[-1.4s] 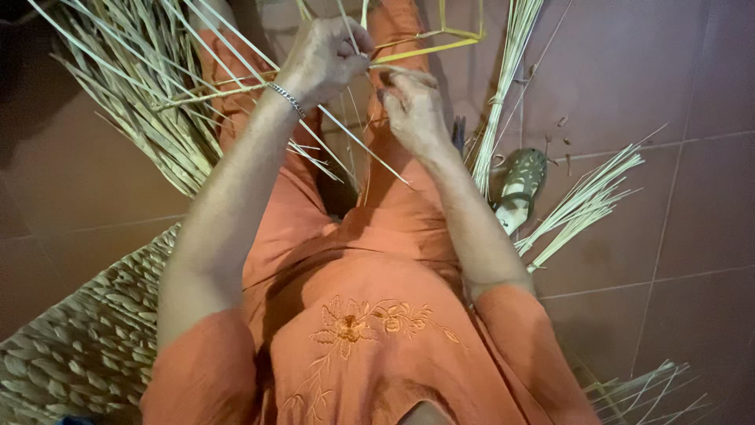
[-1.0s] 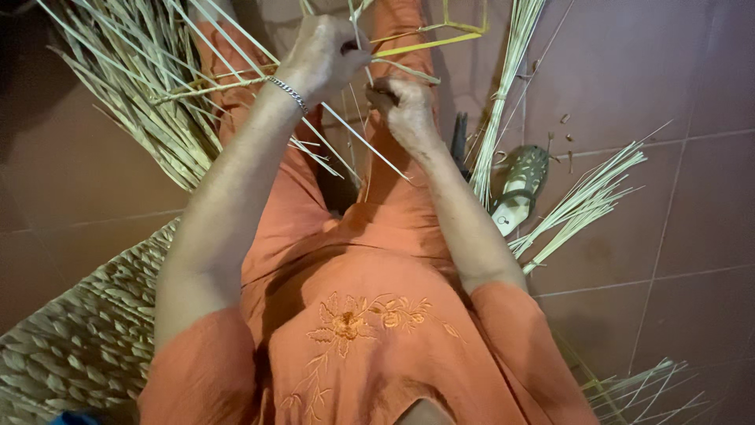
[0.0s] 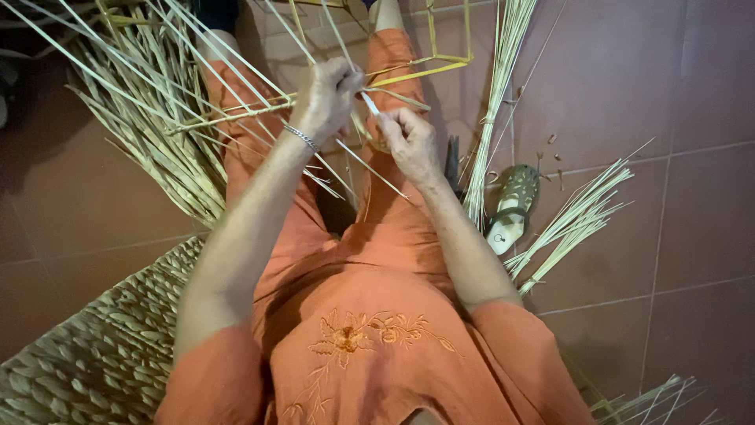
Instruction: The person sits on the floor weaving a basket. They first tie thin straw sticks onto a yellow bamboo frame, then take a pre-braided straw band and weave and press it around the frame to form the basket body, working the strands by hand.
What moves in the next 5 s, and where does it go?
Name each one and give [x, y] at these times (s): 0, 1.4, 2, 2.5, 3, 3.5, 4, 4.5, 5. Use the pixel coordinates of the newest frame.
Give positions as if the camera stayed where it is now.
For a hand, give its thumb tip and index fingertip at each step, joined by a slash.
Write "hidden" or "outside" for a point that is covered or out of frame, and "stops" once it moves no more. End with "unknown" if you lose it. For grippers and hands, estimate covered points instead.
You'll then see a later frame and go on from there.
flat straw binding strip: [377, 111] [438, 65] [395, 105] [396, 100] [475, 65] [391, 112] [397, 121] [396, 139] [391, 138]
thin straw stick: [342, 50] [363, 57] [365, 58] [356, 64] [373, 61] [361, 82] [347, 64] [317, 66] [314, 69]
thin straw stick: [526, 83] [526, 83] [526, 83] [526, 83] [526, 83] [526, 83] [526, 83] [528, 130] [543, 123]
left hand: [357, 78]/[359, 88] [370, 96]/[372, 102] [368, 94]/[373, 97] [366, 100]/[367, 83] [365, 101]/[376, 84] [367, 105]/[374, 101] [364, 90]/[371, 77] [346, 84]/[359, 75] [340, 85]/[348, 76]
right hand: [382, 119]/[381, 127] [387, 125]/[395, 106] [403, 116]/[408, 99] [410, 109]/[416, 99] [384, 51]/[381, 38] [384, 122]/[392, 119] [406, 140]/[408, 137] [483, 157]/[489, 156] [484, 147]/[486, 150]

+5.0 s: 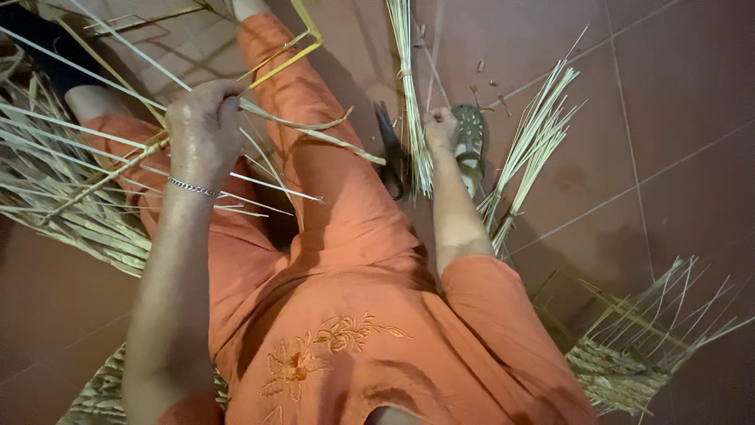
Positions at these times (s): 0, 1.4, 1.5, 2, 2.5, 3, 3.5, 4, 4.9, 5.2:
yellow basket frame with straw spokes: [163, 130] [195, 112] [201, 112] [182, 125] [188, 124] stops
flat straw binding strip: [309, 131] [301, 98] [297, 98] [294, 79] [376, 32] outside [288, 12] [297, 37] [285, 79] [291, 106]
thin straw stick: [195, 92] [231, 104] [231, 104] [231, 104] hidden hidden hidden hidden hidden hidden
thin straw stick: [433, 68] [110, 92] [141, 77] [172, 86] [187, 84] [200, 91] [219, 100] [201, 96] [189, 99] [196, 106]
left hand: [230, 98]/[235, 86] [96, 13]/[113, 24] [166, 18]/[158, 12] [233, 55]/[228, 58] [254, 73]/[254, 63] [277, 72]/[272, 61] [271, 83]/[267, 77] [267, 82]/[274, 85] [278, 69]/[270, 63] [263, 49]/[263, 56]
right hand: [419, 99]/[423, 101] [300, 105]/[299, 98] [301, 105]/[300, 100] [288, 82]/[282, 76] [288, 59]/[289, 52] [289, 56]/[297, 46] [291, 103]/[293, 94] [280, 110]/[289, 89] [293, 110]/[288, 82] [304, 121]/[299, 113]

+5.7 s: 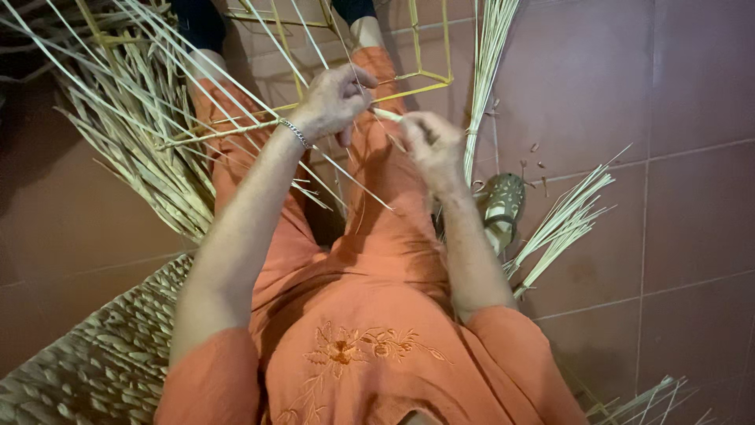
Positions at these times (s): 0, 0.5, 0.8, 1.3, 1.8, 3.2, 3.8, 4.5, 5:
flat straw binding strip: [392, 117] [469, 68] [410, 62] [421, 101] [401, 109] [390, 117] [387, 128] [388, 122] [394, 110]
thin straw stick: [363, 94] [367, 113] [370, 113] [364, 98] [361, 94] [355, 97] [359, 114] [359, 113] [370, 104]
thin straw stick: hidden hidden hidden hidden hidden hidden [466, 153] [464, 189] [501, 307]
left hand: [363, 100]/[370, 86] [371, 105]/[371, 88] [371, 103]/[377, 95] [372, 107]/[373, 88] [376, 110]/[366, 89] [358, 110]/[359, 100] [353, 98]/[355, 96] [350, 101]/[352, 96] [362, 97]/[365, 72]
right hand: [404, 121]/[401, 119] [396, 55]/[417, 50] [396, 56]/[412, 39] [387, 124]/[387, 113] [412, 118]/[416, 115] [393, 131]/[396, 126] [454, 174]/[469, 165] [454, 247]/[456, 248] [519, 353]/[517, 352]

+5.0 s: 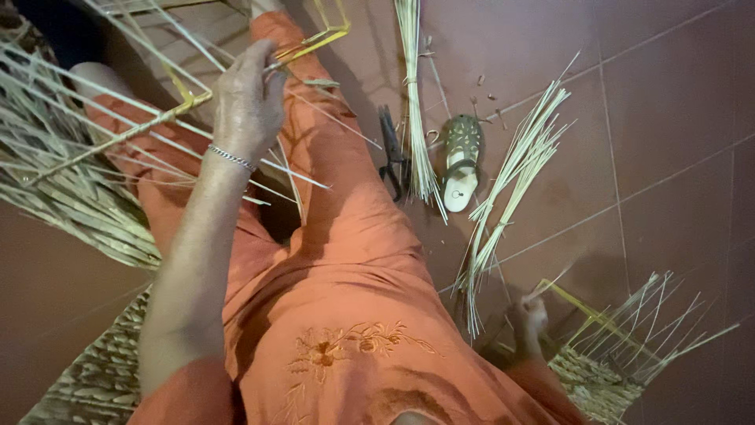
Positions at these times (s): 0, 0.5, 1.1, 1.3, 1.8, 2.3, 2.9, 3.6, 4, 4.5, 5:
yellow basket frame with straw spokes: [183, 102] [189, 99] [189, 99] [181, 100] [175, 107] [169, 105] [173, 109] [170, 110] [180, 105] stops
flat straw binding strip: [313, 81] [310, 77] [300, 65] [307, 77] [306, 81] [307, 79] [310, 72] outside outside [316, 9] [293, 38]
thin straw stick: [277, 83] [252, 78] [252, 78] [252, 78] hidden hidden hidden hidden hidden hidden hidden
thin straw stick: [490, 248] [311, 103] [176, 24] [227, 19] [259, 24] [257, 17] [277, 49] [305, 72] [307, 81] [316, 114] [308, 109]
left hand: [278, 75]/[272, 46] [335, 166]/[338, 132] outside outside [276, 37]/[281, 54] [264, 24]/[261, 16] [287, 40]/[279, 38] [300, 56]/[299, 43] [299, 63]/[293, 58] [294, 55]/[291, 53] [296, 56]/[291, 60]
right hand: [514, 287]/[513, 286] [368, 164]/[353, 150] [314, 88]/[302, 52] [321, 89]/[323, 82] [321, 91]/[317, 93] [319, 85]/[318, 88] [328, 70]/[323, 62] [334, 29]/[338, 22] [303, 107]/[311, 93] [306, 97]/[321, 62] [297, 85]/[309, 65]

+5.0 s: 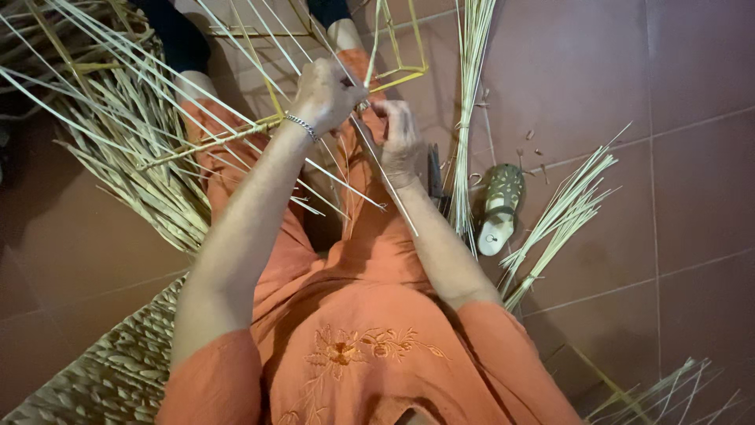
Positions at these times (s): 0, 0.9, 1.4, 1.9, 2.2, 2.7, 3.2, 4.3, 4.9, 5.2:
flat straw binding strip: [370, 73] [380, 120] [397, 73] [409, 83] [385, 113] [390, 80] [384, 111] [381, 125] stops
thin straw stick: [366, 136] [375, 135] [370, 124] [368, 101] [359, 89] [366, 108] [364, 92] [350, 135] stops
thin straw stick: hidden hidden hidden hidden hidden hidden hidden hidden [460, 153] [461, 170]
left hand: [365, 89]/[360, 90] [360, 100]/[373, 85] [372, 106]/[365, 83] [373, 104]/[377, 108] [372, 108]/[373, 91] [375, 103]/[380, 84] [374, 105]/[380, 108] [357, 98]/[359, 97] stops
right hand: [362, 113]/[376, 98] [382, 126]/[380, 114] [385, 69]/[399, 66] [407, 99]/[410, 97] [390, 127]/[395, 116] [377, 66]/[387, 51] [392, 121]/[398, 109] [447, 167]/[464, 167] [456, 175]/[472, 160] [452, 208]/[456, 200]

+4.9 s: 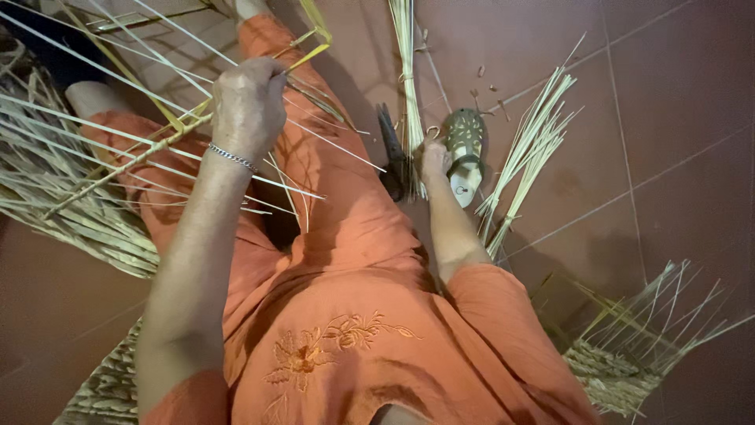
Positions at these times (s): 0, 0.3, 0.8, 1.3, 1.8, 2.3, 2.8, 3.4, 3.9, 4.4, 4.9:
yellow basket frame with straw spokes: [179, 125] [180, 124] [177, 115] [176, 114] [176, 114] [163, 118] [154, 122] [157, 137] [155, 133] [155, 136] [155, 130]
flat straw binding strip: [316, 99] [317, 96] [314, 82] [304, 65] [304, 65] [305, 72] [316, 75] [309, 73] [311, 84] [308, 63] [311, 10]
thin straw stick: [283, 118] [284, 117] [285, 105] [280, 73] [280, 73] [280, 73] hidden hidden hidden hidden hidden
thin straw stick: [415, 106] [420, 124] [504, 253] [347, 120] [88, 85] outside [254, 1] [269, 37] [272, 28] [272, 40] [284, 47]
left hand: [282, 75]/[282, 72] [282, 72]/[282, 66] [283, 64]/[278, 42] [326, 147]/[327, 115] [141, 85]/[53, 61] outside [276, 10]/[274, 15] [283, 49]/[270, 47] [286, 41]/[286, 45] [295, 59]/[293, 55] [296, 59]/[310, 48]
right hand: [415, 131]/[429, 111] [419, 166]/[421, 156] [521, 272]/[523, 273] [407, 162]/[398, 152] [315, 89]/[319, 29] [310, 75]/[317, 70] [337, 81]/[334, 64] [333, 66]/[331, 57] [335, 88]/[338, 80] [337, 55]/[342, 50] [322, 35]/[339, 29]

